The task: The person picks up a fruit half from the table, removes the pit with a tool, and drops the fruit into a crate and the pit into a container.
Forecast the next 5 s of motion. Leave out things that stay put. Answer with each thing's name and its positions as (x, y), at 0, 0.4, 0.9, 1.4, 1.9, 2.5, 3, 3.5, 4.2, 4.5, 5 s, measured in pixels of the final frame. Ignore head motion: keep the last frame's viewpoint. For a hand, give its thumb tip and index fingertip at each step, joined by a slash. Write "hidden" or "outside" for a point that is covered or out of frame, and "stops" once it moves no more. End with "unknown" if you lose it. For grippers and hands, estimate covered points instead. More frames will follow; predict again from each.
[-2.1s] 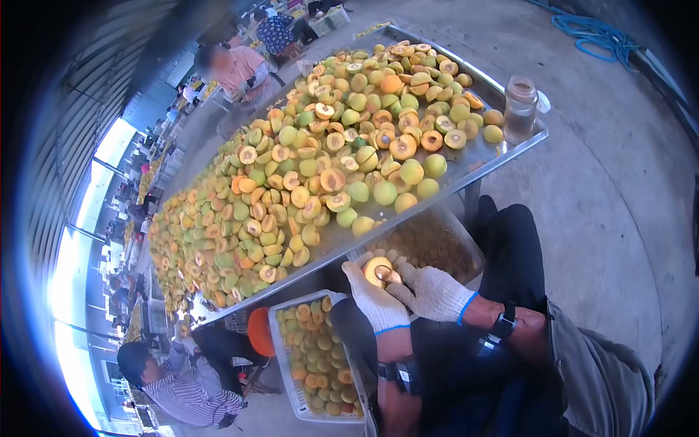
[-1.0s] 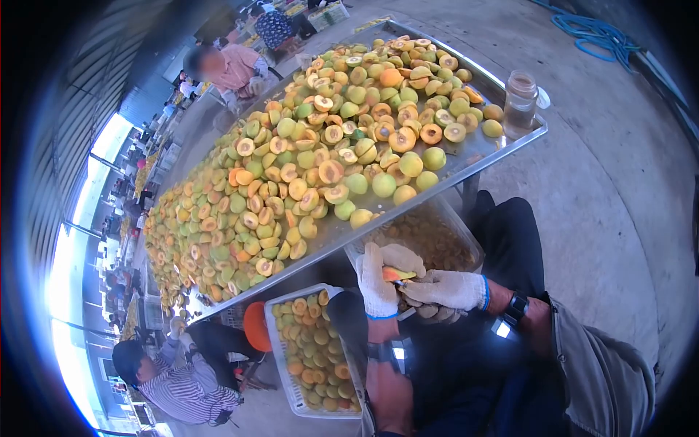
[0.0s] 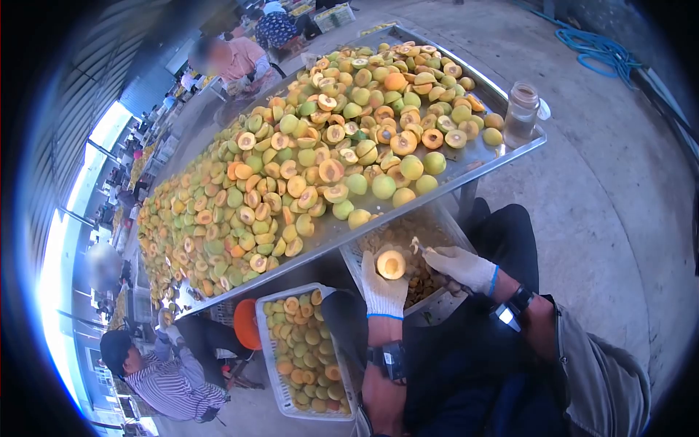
metal pitting tool: (422, 248) (409, 265) (418, 250) (431, 239) (418, 253) (419, 253) (423, 251) (424, 251) (442, 237) (437, 239) (417, 252)
orange-yellow peach half: (391, 264) (386, 276) (389, 284) (302, 332) hidden hidden hidden hidden hidden hidden hidden
yellow peach half: (359, 219) (359, 219) (359, 219) (359, 219) (359, 219) (359, 219) (359, 219) (359, 219) (359, 219) (358, 225) (355, 241)
left hand: (368, 251)/(393, 249) (371, 261)/(384, 255) (374, 262)/(391, 258) (305, 326)/(302, 322) (321, 395)/(320, 391) (337, 392)/(335, 391) (341, 391)/(338, 392) (342, 389)/(338, 395) (342, 215)/(334, 219) (371, 209)/(350, 216) (338, 238)/(350, 224)
right hand: (426, 255)/(428, 273) (412, 264)/(415, 274) (421, 250)/(423, 270) (430, 237)/(431, 254) (416, 249)/(421, 266) (416, 253)/(420, 268) (421, 249)/(424, 264) (421, 250)/(426, 265) (438, 239)/(438, 255) (432, 245)/(435, 258) (420, 260)/(421, 268)

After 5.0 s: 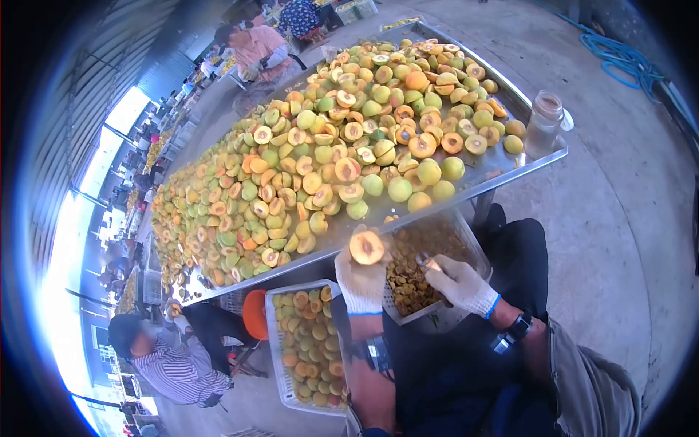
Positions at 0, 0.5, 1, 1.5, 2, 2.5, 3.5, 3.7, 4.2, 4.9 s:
metal pitting tool: (428, 262) (403, 270) (408, 276) (411, 287) (418, 288) (419, 284) (429, 264) (428, 263) (431, 259) (438, 257)
yellow peach half: (367, 247) (387, 269) (397, 269) (402, 273) (411, 273) (404, 269) hidden hidden hidden hidden
left hand: (350, 244)/(362, 229) (362, 264)/(382, 248) (372, 257)/(389, 248) (373, 259)/(402, 258) (377, 254)/(415, 258) (371, 257)/(404, 252) (332, 376)/(327, 371) (328, 376)/(323, 371) (334, 366)/(332, 365) (351, 185)/(341, 202)
right hand: (431, 271)/(431, 278) (404, 283)/(415, 283) (406, 286)/(415, 278) (409, 294)/(413, 292) (412, 292)/(418, 307) (424, 291)/(437, 309) (430, 260)/(433, 280) (428, 260)/(431, 279) (431, 260)/(433, 280) (436, 263)/(438, 278)

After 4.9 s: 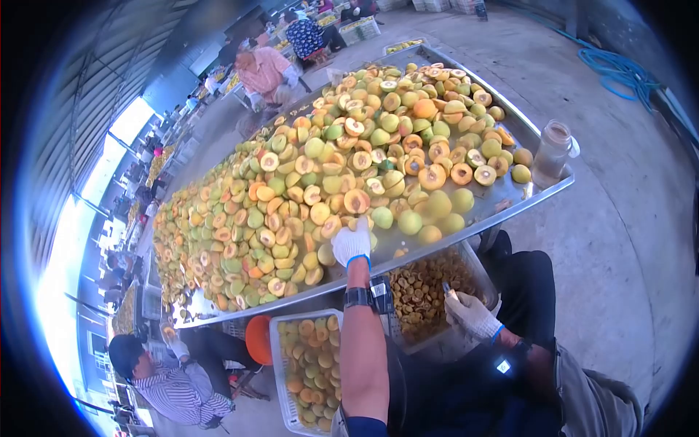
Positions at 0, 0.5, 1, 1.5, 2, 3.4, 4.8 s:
metal pitting tool: (449, 291) (439, 290) (426, 295) (426, 300) (424, 305) (432, 318) (432, 323)
yellow-green peach half: (355, 222) (382, 273) (414, 294) (413, 298) (416, 299) (425, 308) (425, 303)
left hand: (361, 217)/(350, 233) (384, 272)/(378, 258) (400, 292)/(406, 269) (390, 292)/(403, 274) (393, 286)/(407, 280) (389, 290)/(433, 294) (392, 287)/(429, 292)
right hand: (447, 296)/(449, 311) (440, 299)/(435, 306) (430, 308)/(436, 302) (429, 309)/(427, 302) (424, 315)/(431, 309) (428, 330)/(428, 328) (442, 317)/(450, 340)

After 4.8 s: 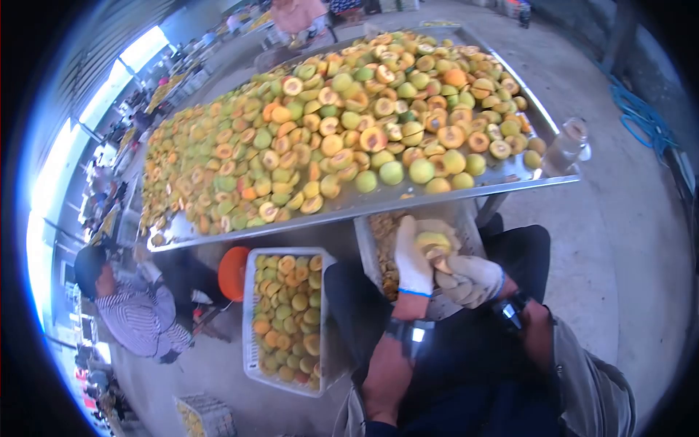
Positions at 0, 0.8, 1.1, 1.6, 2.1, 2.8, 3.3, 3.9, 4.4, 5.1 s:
metal pitting tool: (439, 261) (450, 241) (439, 245) (439, 241) (450, 240) (437, 247) (426, 244) (427, 249) (432, 256) (435, 263)
yellow-green peach half: (433, 243) (275, 310) hidden hidden hidden hidden hidden hidden hidden hidden
pale green peach half: (422, 170) (422, 170) (422, 170) (422, 170) (423, 165) (403, 232) (412, 239) (417, 240) (425, 241) (440, 250)
left hand: (403, 219)/(439, 231) (286, 309)/(264, 299) (271, 332)/(268, 332) (298, 253)/(297, 247) (437, 167)/(420, 154) (379, 222)/(403, 211) (380, 229)/(408, 219) (390, 223)/(410, 221) (397, 223)/(422, 225) (417, 211)/(450, 241)
right hand: (450, 256)/(454, 283) (451, 237)/(450, 258) (440, 242)/(440, 263) (439, 244)/(436, 265) (452, 243)/(447, 262) (441, 258)/(442, 260) (426, 254)/(432, 248) (427, 258)/(434, 252) (431, 265)/(430, 261) (434, 271)/(445, 297)

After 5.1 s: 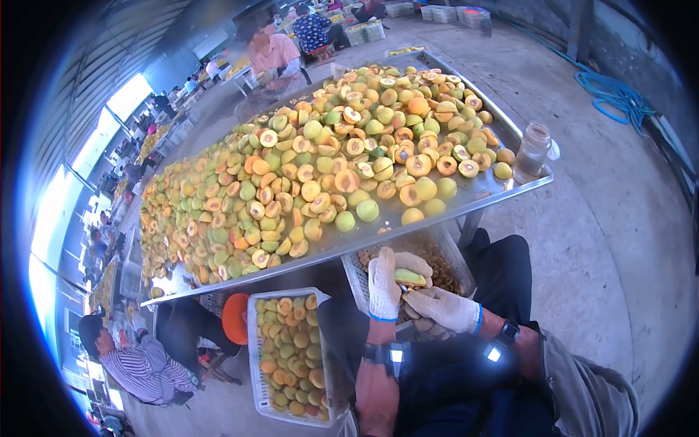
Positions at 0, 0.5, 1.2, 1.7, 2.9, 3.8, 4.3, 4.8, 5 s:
metal pitting tool: (407, 290) (414, 262) (425, 275) (425, 270) (436, 263) (414, 271) (416, 274) (423, 276) (421, 271)
pale green peach half: (410, 277) (373, 263) (303, 379) hidden hidden hidden hidden hidden hidden
green peach half: (368, 211) (368, 211) (368, 211) (368, 211) (385, 209) (401, 267) (407, 267) (414, 267) (408, 266)
left hand: (382, 246)/(419, 267) (345, 254)/(368, 245) (303, 378)/(295, 376) (298, 377)/(297, 380) (385, 209)/(379, 196) (380, 249)/(396, 245) (384, 248)/(402, 249) (390, 248)/(408, 246) (384, 243)/(405, 237)
right hand: (407, 297)/(421, 319) (419, 263)/(420, 287) (426, 270)/(425, 287) (425, 269)/(424, 288) (437, 267)/(431, 282) (414, 281)/(421, 281) (416, 282)/(425, 276) (418, 285)/(421, 272) (421, 283)/(429, 266)

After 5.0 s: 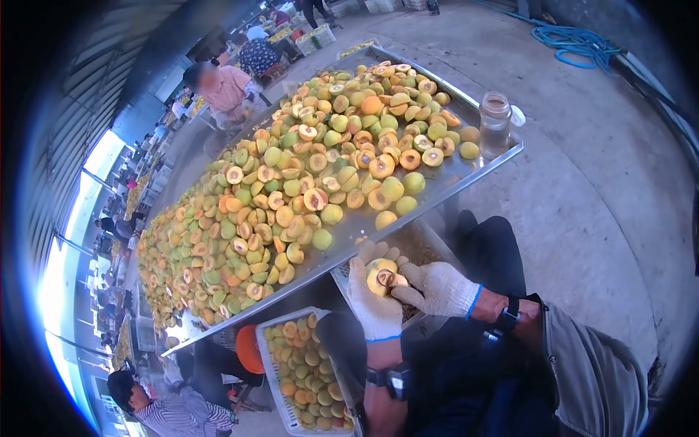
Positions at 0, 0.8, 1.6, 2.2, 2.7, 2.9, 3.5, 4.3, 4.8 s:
metal pitting tool: (394, 280) (399, 281) (400, 287) stops
green peach half: (381, 276) (385, 279) (386, 278) (390, 277) (396, 291) (396, 288) (397, 279) (401, 283) (375, 287)
left hand: (350, 261)/(371, 249) (364, 264)/(380, 262) (354, 271)/(385, 258) (359, 259)/(397, 263) (378, 269)/(409, 281) (379, 264)/(409, 279) (377, 252)/(404, 269) (386, 264)/(405, 275) (344, 275)/(376, 267)
right hand: (395, 293)/(402, 271) (399, 292)/(412, 279) (400, 292)/(409, 313) (397, 297)/(399, 303) (400, 303)/(409, 323) (399, 302)/(410, 309) (397, 295)/(408, 302) (401, 297)/(416, 320) (403, 300)/(412, 301)

